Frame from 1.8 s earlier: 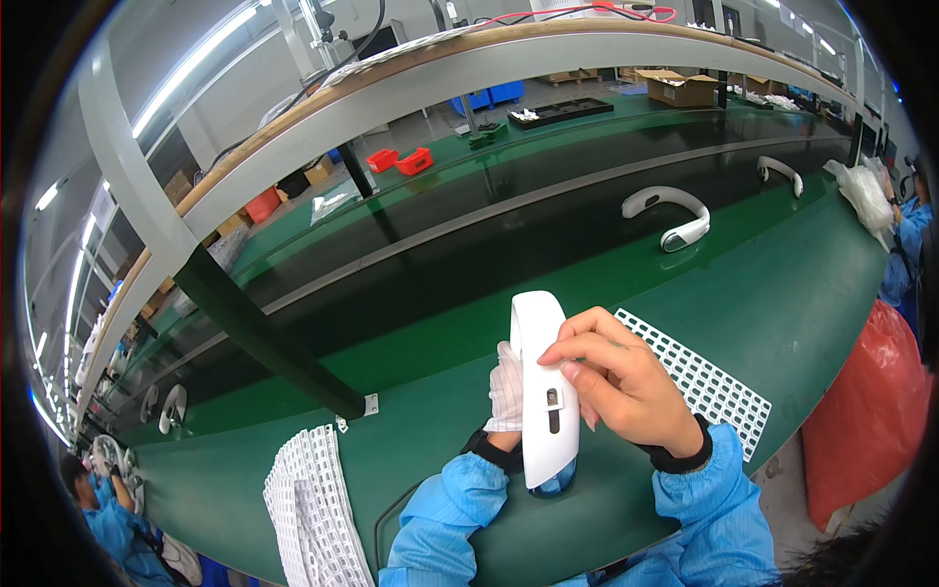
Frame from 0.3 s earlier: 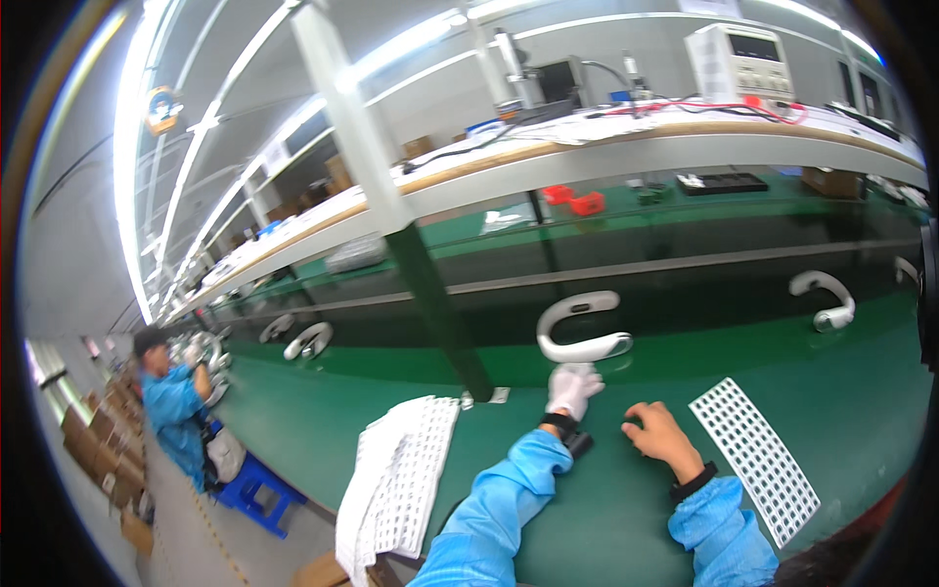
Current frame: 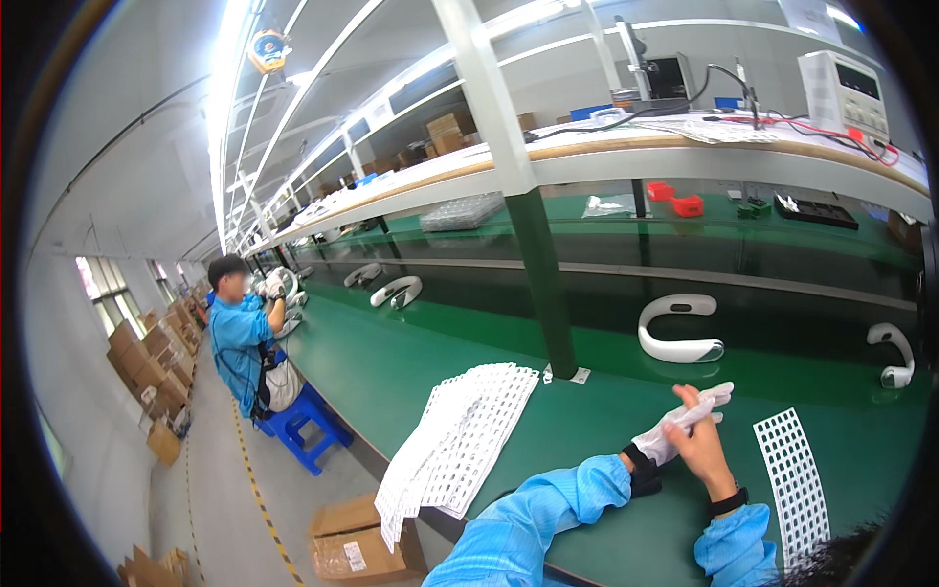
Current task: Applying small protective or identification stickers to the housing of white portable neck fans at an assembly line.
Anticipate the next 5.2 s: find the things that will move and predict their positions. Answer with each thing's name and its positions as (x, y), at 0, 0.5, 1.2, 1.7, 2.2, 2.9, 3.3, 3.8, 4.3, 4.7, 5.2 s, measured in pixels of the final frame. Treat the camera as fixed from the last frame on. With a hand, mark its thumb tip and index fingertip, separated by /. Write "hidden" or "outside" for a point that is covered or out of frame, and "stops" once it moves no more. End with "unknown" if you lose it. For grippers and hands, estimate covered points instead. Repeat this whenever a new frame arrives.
left hand: (703, 405)/(719, 390) (667, 396)/(695, 383) (657, 404)/(687, 382) (676, 405)/(702, 390) (674, 441)/(681, 435) (674, 422)/(676, 412) (676, 371)/(696, 362) (654, 365)/(687, 366) (659, 367)/(694, 375) (658, 369)/(692, 381) (669, 379)/(693, 397)
right hand: (666, 430)/(682, 391) (639, 431)/(652, 393) (656, 413)/(666, 379) (685, 394)/(697, 362) (695, 401)/(682, 401) (685, 401)/(679, 400) (694, 391)/(706, 370) (661, 410)/(652, 408) (658, 413)/(653, 411) (658, 412)/(657, 404) (667, 409)/(667, 404)

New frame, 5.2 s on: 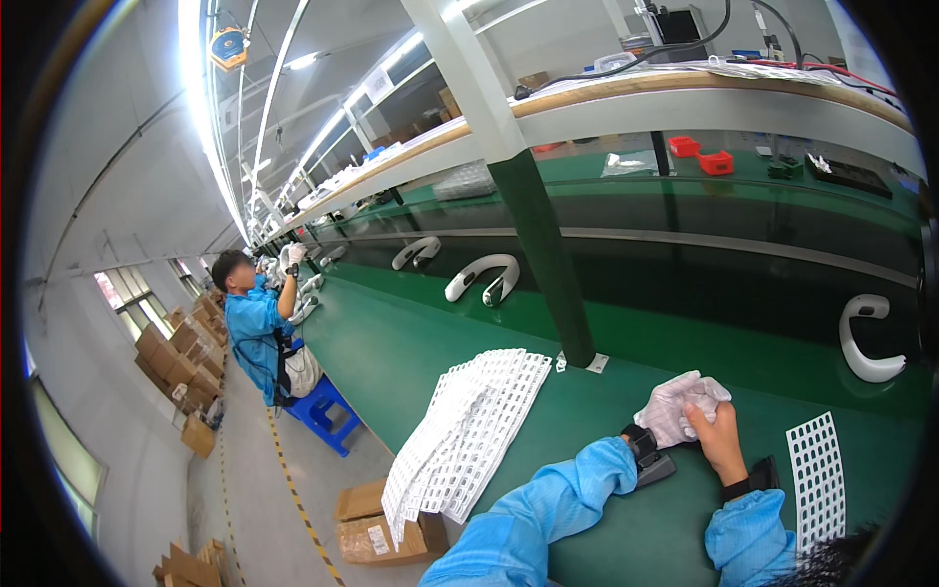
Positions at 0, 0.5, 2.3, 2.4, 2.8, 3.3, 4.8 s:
white neck fan: (484, 274) (484, 274) (484, 274) (484, 274) (484, 274) (484, 274) (621, 279)
left hand: (693, 371)/(719, 393) (687, 376)/(689, 408) (708, 415)/(707, 411) (708, 409)/(708, 409) (725, 408)/(730, 394) (714, 400)/(729, 397) (638, 300)/(634, 308)
right hand: (688, 406)/(689, 397) (680, 414)/(671, 398) (712, 377)/(694, 378) (712, 377)/(694, 377) (719, 377)/(703, 394) (723, 378)/(720, 407) (710, 379)/(711, 402)

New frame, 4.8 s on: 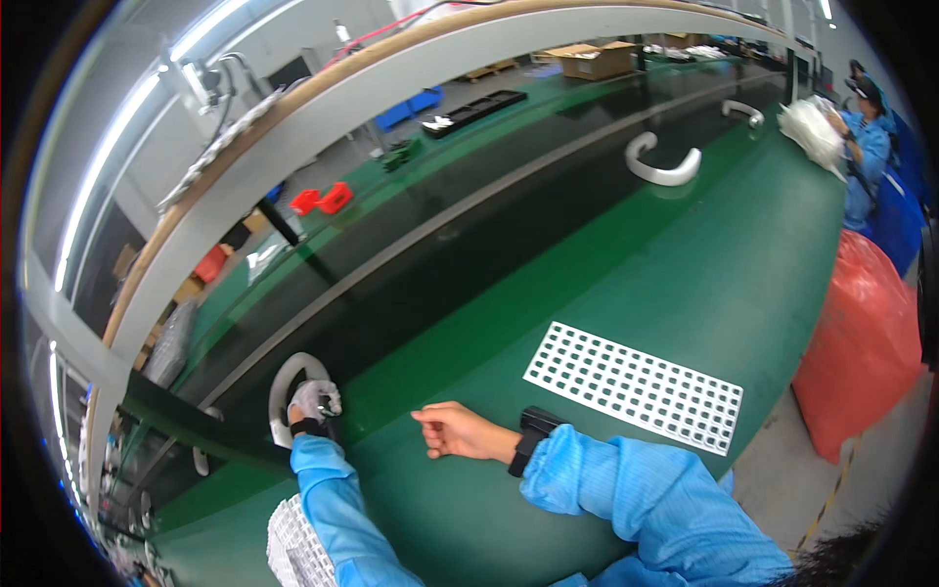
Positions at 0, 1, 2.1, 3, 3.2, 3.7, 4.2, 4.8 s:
white neck fan: (296, 389) (458, 479) (445, 462) (454, 454) (456, 452) (461, 448) (460, 446) (489, 379)
left hand: (329, 385)/(331, 395) (456, 410)/(448, 418) (478, 407)/(480, 410) (483, 405)/(484, 408) (484, 407)/(485, 410) (482, 407)/(482, 409) (479, 414)/(478, 414) (478, 391)/(443, 388)
right hand: (417, 410)/(435, 424) (619, 376)/(612, 366) (470, 488)/(469, 479) (468, 496)/(463, 488) (468, 494)/(463, 486) (471, 492)/(466, 485) (466, 489)/(459, 479) (504, 374)/(501, 334)

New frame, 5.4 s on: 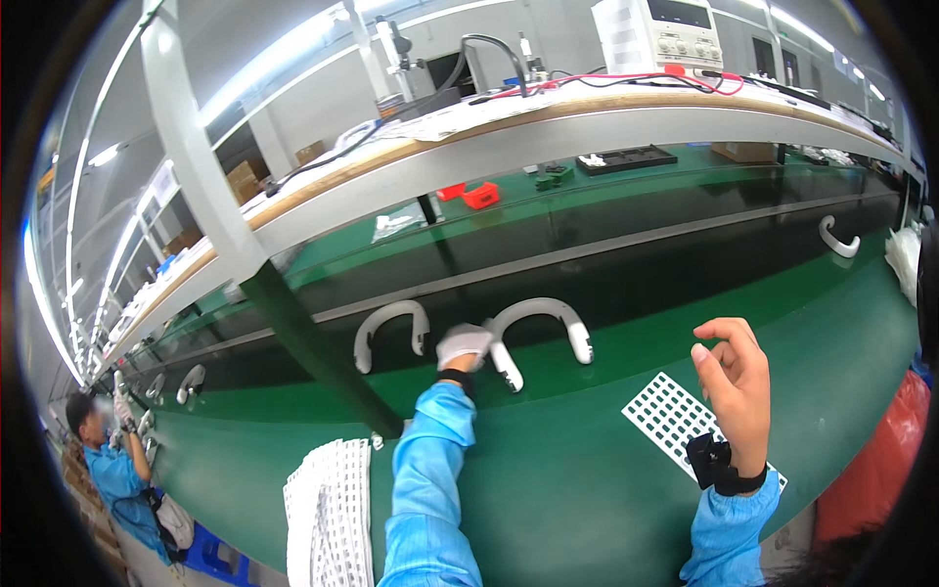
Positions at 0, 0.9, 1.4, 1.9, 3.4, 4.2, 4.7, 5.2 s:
white neck fan: (389, 326) (443, 310) (590, 445) (583, 440) (588, 445) (582, 443) (580, 436) (577, 435)
small sticker: hidden hidden hidden hidden (699, 411) (662, 425) (585, 471) (584, 468)
left hand: (488, 326)/(477, 340) (460, 350)/(459, 325) (620, 516)/(617, 476) (616, 513)/(614, 475) (613, 517)/(614, 475) (607, 514)/(611, 481) stops
right hand: (701, 353)/(702, 339) (705, 427)/(700, 412) (710, 421)/(705, 412) (709, 420)/(703, 410) (702, 421)/(704, 417) (664, 434)/(667, 429) (584, 476)/(593, 464) (583, 471)/(591, 461)

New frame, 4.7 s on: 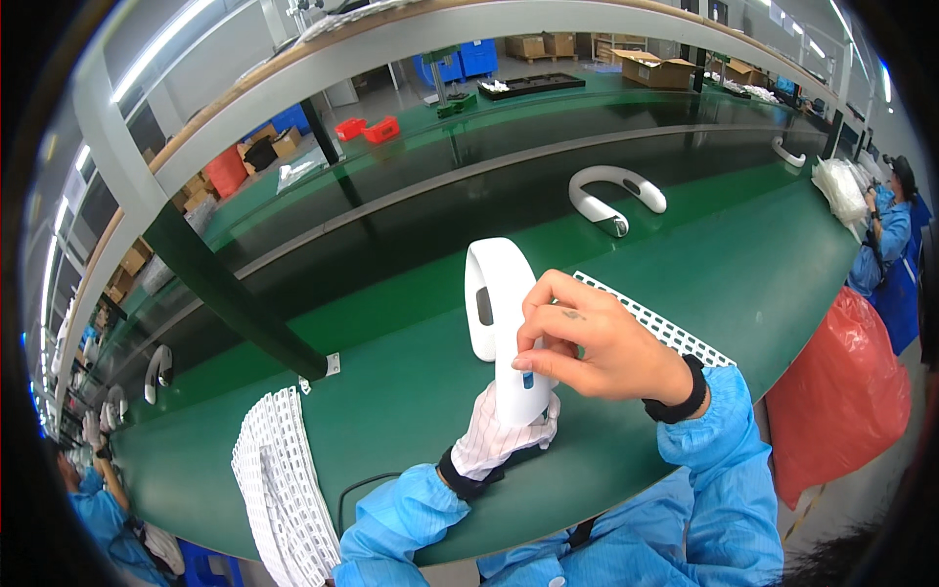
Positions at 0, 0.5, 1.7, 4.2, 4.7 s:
white neck fan: (508, 323) (505, 320) (509, 316) (428, 259) (486, 229)
left hand: (553, 417)/(548, 388) (553, 415)/(546, 383) (553, 415)/(549, 384) (421, 295)/(421, 287) (505, 365)/(493, 341)
right hand: (521, 366)/(529, 352) (520, 362)/(526, 348) (534, 336)/(516, 281) (763, 431)/(735, 399) (635, 236)/(619, 269)

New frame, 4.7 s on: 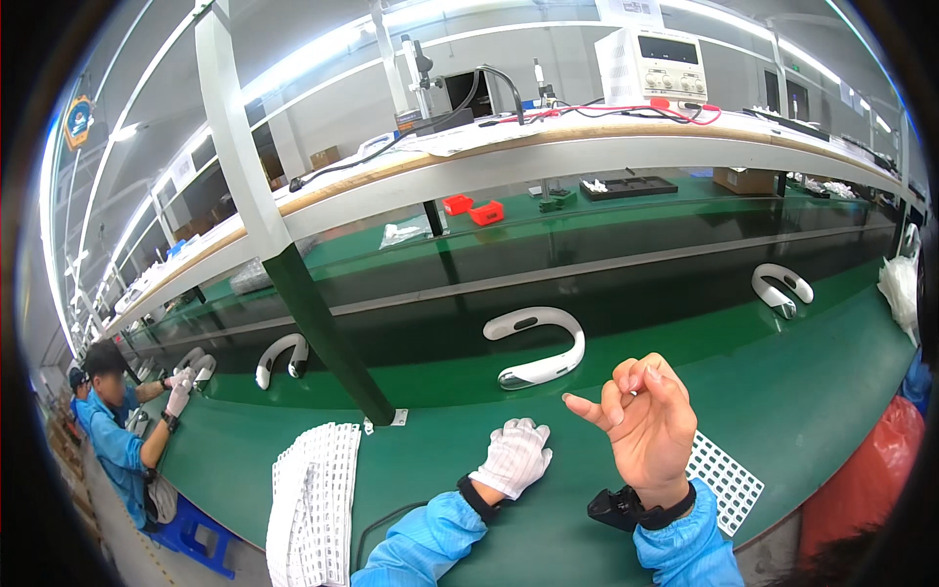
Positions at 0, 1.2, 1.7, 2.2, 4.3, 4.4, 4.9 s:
white neck fan: (282, 355) (282, 355) (282, 355) (282, 355) (409, 298) (474, 308) (594, 426)
left hand: (548, 455)/(543, 432) (553, 453)/(547, 431) (552, 460)/(544, 439) (552, 459)/(543, 438) (414, 316)/(401, 307) (456, 337)/(441, 317) (575, 467)/(594, 462)
right hand: (658, 363)/(640, 389) (552, 416)/(548, 415) (546, 420)/(544, 423) (542, 416)/(548, 425) (539, 409)/(539, 425) (546, 409)/(543, 416) (680, 425)/(679, 414)

